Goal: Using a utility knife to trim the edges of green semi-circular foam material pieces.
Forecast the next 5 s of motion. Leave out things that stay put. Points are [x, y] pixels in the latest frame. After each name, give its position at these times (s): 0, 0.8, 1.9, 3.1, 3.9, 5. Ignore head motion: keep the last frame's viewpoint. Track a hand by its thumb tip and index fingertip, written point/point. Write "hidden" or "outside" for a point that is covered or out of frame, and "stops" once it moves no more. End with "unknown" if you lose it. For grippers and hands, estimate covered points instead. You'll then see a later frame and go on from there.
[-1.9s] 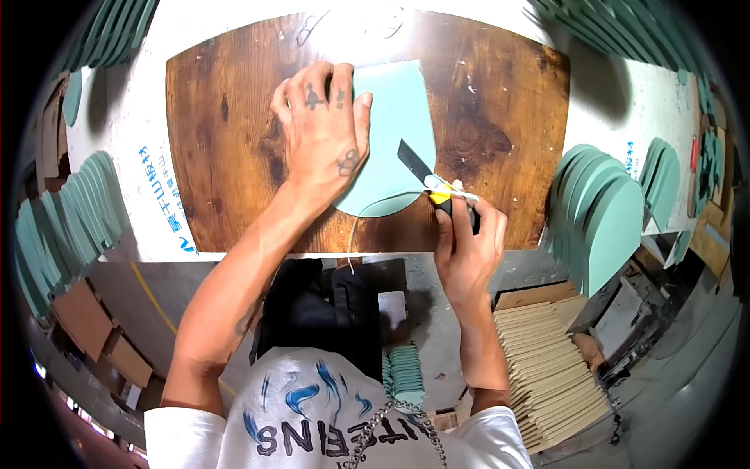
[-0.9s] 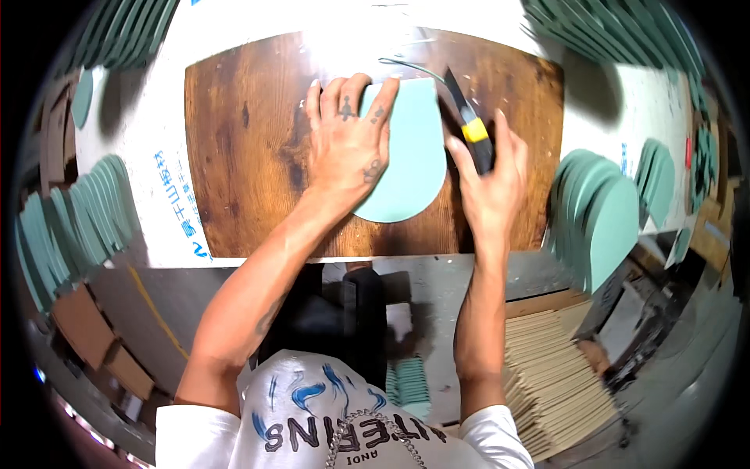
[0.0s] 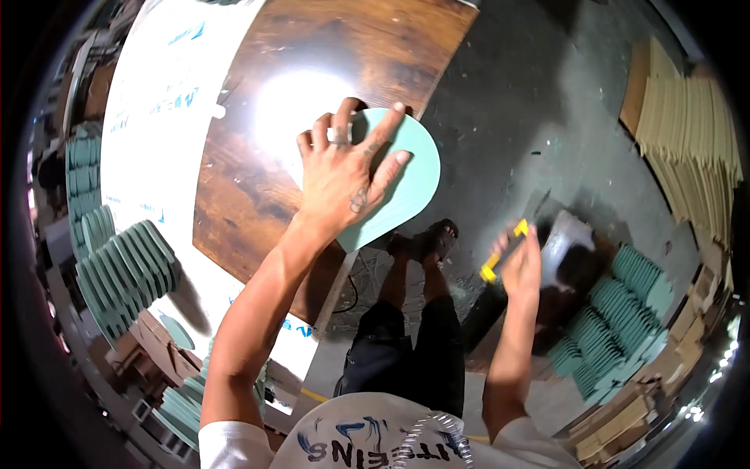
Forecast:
green semi-circular foam piece: [375, 172] [381, 173] [369, 201] stops
yellow and black utility knife: [513, 237] [444, 129] [437, 165] hidden [510, 218] [434, 238]
left hand: [402, 154]/[398, 111] [388, 143]/[382, 97] [349, 162]/[365, 124] [356, 158]/[343, 126] [359, 156]/[346, 124] [331, 242]/[284, 223]
right hand: [533, 224]/[511, 219] [437, 128]/[418, 108] [430, 164]/[415, 142] [437, 143]/[409, 125] [466, 190]/[432, 166] [431, 213]/[429, 189]

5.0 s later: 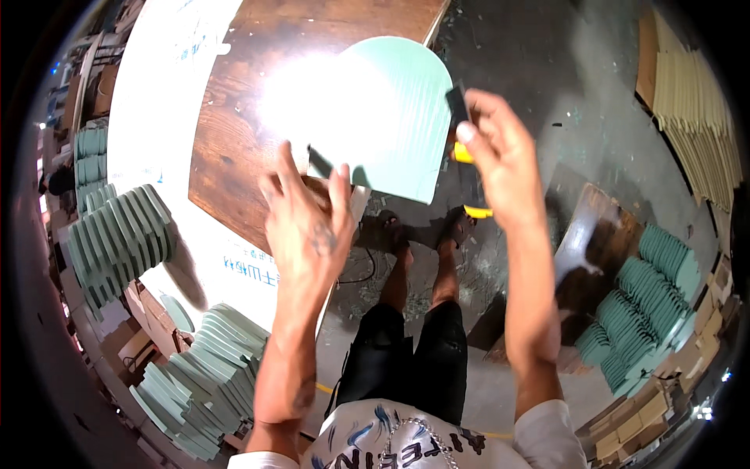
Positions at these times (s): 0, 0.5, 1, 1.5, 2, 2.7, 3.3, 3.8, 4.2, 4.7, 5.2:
green semi-circular foam piece: [382, 117] [366, 133] [370, 161] [377, 161] [378, 160] [376, 162] [381, 160] [365, 167] stops
yellow and black utility knife: [466, 158] [470, 191] [472, 182] [467, 131] [466, 131] [474, 211] [437, 216] hidden hidden hidden hidden
left hand: [340, 169]/[284, 156] [335, 100]/[308, 73] [389, 109]/[375, 87] [392, 106]/[378, 84] [394, 108]/[380, 83] [390, 104]/[377, 82] [390, 99]/[373, 77] [353, 104]/[350, 80] [351, 98]/[348, 77] stops
right hand: [460, 126]/[455, 100] [475, 165]/[475, 141] [477, 164]/[475, 139] [451, 112]/[449, 88] [453, 110]/[449, 85] [421, 218]/[402, 202] [433, 225]/[431, 199] [434, 156]/[409, 131] [434, 224]/[422, 196] [405, 246]/[408, 221] [376, 258]/[357, 240]

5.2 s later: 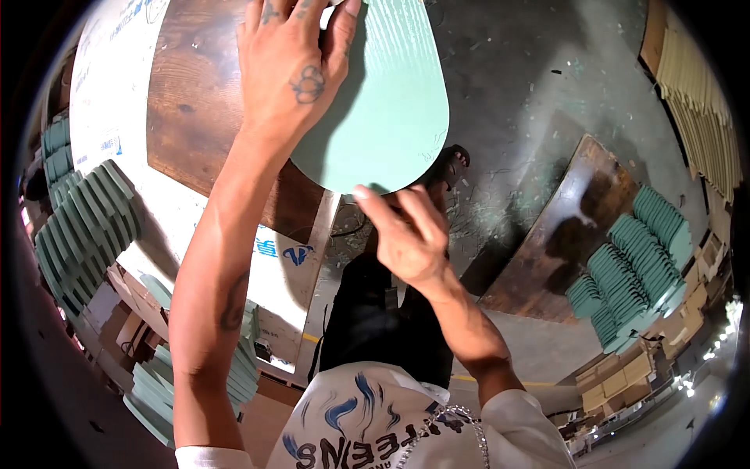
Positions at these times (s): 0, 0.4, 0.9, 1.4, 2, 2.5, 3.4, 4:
green semi-circular foam piece: [367, 89] [366, 93] [367, 95] [364, 95] [361, 101] [386, 129] outside hidden
yellow and black utility knife: hidden hidden [504, 202] [571, 63] [511, 110] [454, 258] outside hidden
left hand: [353, 7]/outside [352, 13]/[340, 3] [323, 23]/[325, 4] [322, 23]/[322, 13] [324, 27]/[324, 17] [267, 73]/[259, 80] unknown
right hand: [379, 207]/[358, 187] [419, 196]/[404, 166] [425, 212]/[429, 188] [451, 30]/[466, 19] [470, 66]/[475, 54] [447, 187]/[441, 198] outside unknown

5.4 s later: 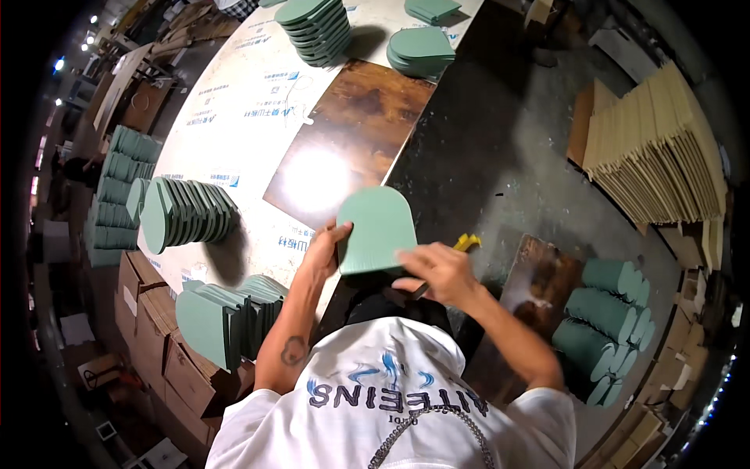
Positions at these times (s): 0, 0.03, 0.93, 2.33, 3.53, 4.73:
green semi-circular foam piece: [376, 231] [370, 225] [370, 186] [373, 153] stops
yellow and black utility knife: [457, 249] [458, 255] [406, 261] [405, 193] [405, 175] [408, 151]
left hand: [347, 219]/[354, 213] [342, 215]/[348, 208] [372, 169]/[373, 155] [363, 134]/[353, 122] [363, 137]/[354, 123] [362, 138]/[349, 132]
right hand: [401, 274]/[407, 246] [403, 270]/[414, 238] [413, 249]/[401, 247] [403, 208]/[413, 192] [407, 191]/[411, 174] [411, 165]/[415, 149]

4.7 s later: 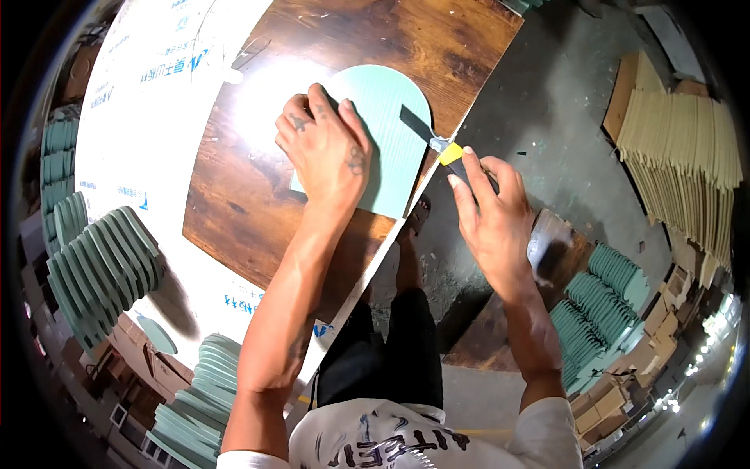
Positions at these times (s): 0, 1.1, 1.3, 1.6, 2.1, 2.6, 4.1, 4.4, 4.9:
green semi-circular foam piece: [369, 138] [367, 129] [369, 126] [366, 123] [357, 132] [351, 119] [355, 128] [357, 130] [407, 134]
yellow and black utility knife: [450, 154] [454, 138] [449, 123] [425, 78] [442, 129] [416, 84] [435, 40] [522, 209] [476, 162]
left hand: [350, 111]/[322, 95] [349, 97]/[317, 88] [347, 101]/[317, 84] [348, 95]/[318, 81] [331, 98]/[288, 94] [318, 99]/[291, 88] [343, 98]/[333, 72] [361, 94]/[332, 62] [391, 112]/[353, 76]
right hand: [454, 185]/[467, 154] [469, 171]/[470, 130] [465, 155]/[463, 114] [447, 97]/[436, 66] [462, 160]/[456, 116] [439, 96]/[424, 71] [440, 53]/[455, 24] [511, 208]/[524, 199] [446, 168]/[450, 172]

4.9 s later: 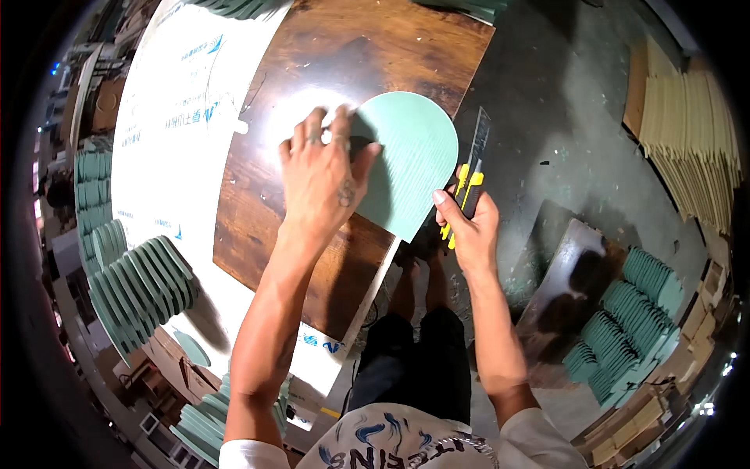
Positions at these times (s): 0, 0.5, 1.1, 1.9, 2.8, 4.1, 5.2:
green semi-circular foam piece: [396, 162] [399, 166] [400, 167] [405, 179] [400, 171] [406, 171] [376, 188]
yellow and black utility knife: [468, 182] [482, 144] [485, 161] [498, 229] [510, 221] [477, 265] [471, 205]
left hand: [377, 144]/[340, 113] [394, 138]/[395, 100] [391, 140]/[391, 102] [394, 140]/[393, 103] [392, 133]/[384, 96] [388, 125]/[384, 93] [378, 158]/[353, 124]
right hand: [436, 191]/[444, 194] [446, 154]/[451, 138] [487, 143]/[476, 134] [449, 225]/[427, 214] [458, 192]/[438, 171] [431, 263]/[409, 253] [468, 199]/[456, 174]

